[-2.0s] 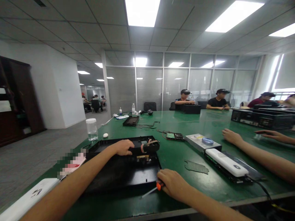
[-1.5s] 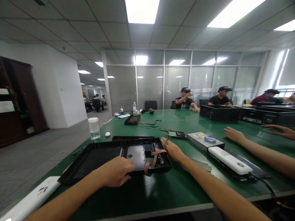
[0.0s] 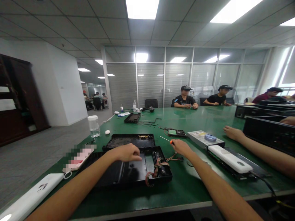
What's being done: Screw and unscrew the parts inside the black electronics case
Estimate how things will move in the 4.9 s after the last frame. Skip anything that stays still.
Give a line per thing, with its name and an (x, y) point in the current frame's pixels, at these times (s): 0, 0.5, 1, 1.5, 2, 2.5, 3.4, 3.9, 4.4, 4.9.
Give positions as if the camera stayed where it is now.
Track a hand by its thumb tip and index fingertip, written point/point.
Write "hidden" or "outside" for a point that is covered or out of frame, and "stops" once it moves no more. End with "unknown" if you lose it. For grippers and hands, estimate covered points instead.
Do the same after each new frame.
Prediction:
orange-handled screwdriver: (171, 142) (162, 148) (162, 146) (168, 141) (169, 139) (169, 144) (160, 146) (159, 145) (158, 143) (169, 145)
left hand: (140, 162)/(137, 160) (140, 154)/(144, 148) (146, 149)/(146, 150) (155, 152)/(157, 153) (155, 155)/(157, 156) (154, 155)/(156, 155) (154, 156)/(156, 156) (153, 155)/(155, 156) (153, 156)/(155, 156) (155, 154)/(156, 155)
right hand: (171, 145)/(171, 146) (163, 152)/(160, 148) (162, 149)/(162, 148) (169, 143)/(169, 143) (170, 144)/(170, 141) (173, 134)/(177, 141) (158, 140)/(164, 135) (157, 139)/(161, 139) (154, 135)/(160, 134) (174, 136)/(173, 142)

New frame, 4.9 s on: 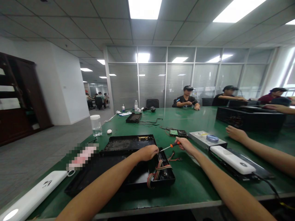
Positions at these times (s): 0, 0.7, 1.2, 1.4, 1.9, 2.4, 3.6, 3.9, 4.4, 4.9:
black case half with coloured wires: (125, 171) (125, 171) (125, 171) (126, 174) (125, 173) hidden (127, 144) stops
black case half with small circuit board: (130, 143) (130, 143) (131, 143) (131, 144) (131, 139) (128, 154) (130, 169) stops
orange-handled screwdriver: (171, 145) (172, 135) (171, 176) (178, 196) (176, 183) hidden (172, 144) (172, 143) (175, 137) (172, 146)
left hand: (157, 154)/(159, 155) (145, 156)/(144, 155) (142, 154)/(138, 153) (142, 149)/(140, 147) (138, 146)/(140, 143) (140, 174)/(144, 171) (156, 158)/(156, 158) (159, 156)/(157, 156) (159, 158)/(160, 159) (159, 157)/(161, 153)
right hand: (176, 137)/(175, 142) (172, 142)/(174, 141) (171, 176)/(172, 174) (187, 192)/(179, 189) (178, 185)/(177, 183) unknown

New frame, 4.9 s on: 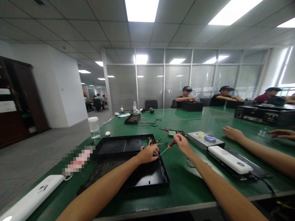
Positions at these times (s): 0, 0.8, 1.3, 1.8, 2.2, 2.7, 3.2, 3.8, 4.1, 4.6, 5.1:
black case half with coloured wires: (125, 146) (125, 146) (125, 146) (125, 146) (125, 146) (125, 146) (125, 145) (123, 142) (118, 152) (124, 173) (122, 170)
black case half with small circuit board: (128, 171) (128, 171) (128, 171) (128, 171) (128, 171) (128, 171) (127, 169) (125, 168) (132, 146) stops
orange-handled screwdriver: (169, 147) (167, 147) (160, 145) (160, 146) (170, 142) (173, 130) (170, 145) (162, 175) (167, 158) (173, 140) (168, 146)
left hand: (157, 158)/(159, 154) (157, 158)/(159, 154) (157, 158)/(159, 154) (157, 159)/(159, 152) (157, 158)/(160, 154) (161, 166)/(160, 162) (141, 153)/(139, 149) (135, 150)/(135, 147) (137, 164)/(138, 158) (136, 197)/(137, 189) (135, 153)/(139, 146)
right hand: (175, 137)/(175, 140) (171, 139)/(173, 142) (157, 137)/(163, 138) (158, 136)/(165, 140) (177, 136)/(176, 140) (181, 133)/(180, 136) unknown

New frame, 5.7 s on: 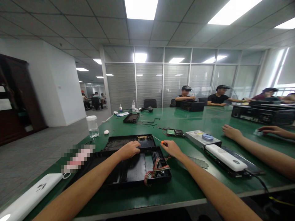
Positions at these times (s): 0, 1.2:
orange-handled screwdriver: (163, 142) (166, 137)
left hand: (139, 152)/(139, 153) (153, 153)/(155, 154)
right hand: (162, 144)/(164, 148) (169, 144)/(168, 139)

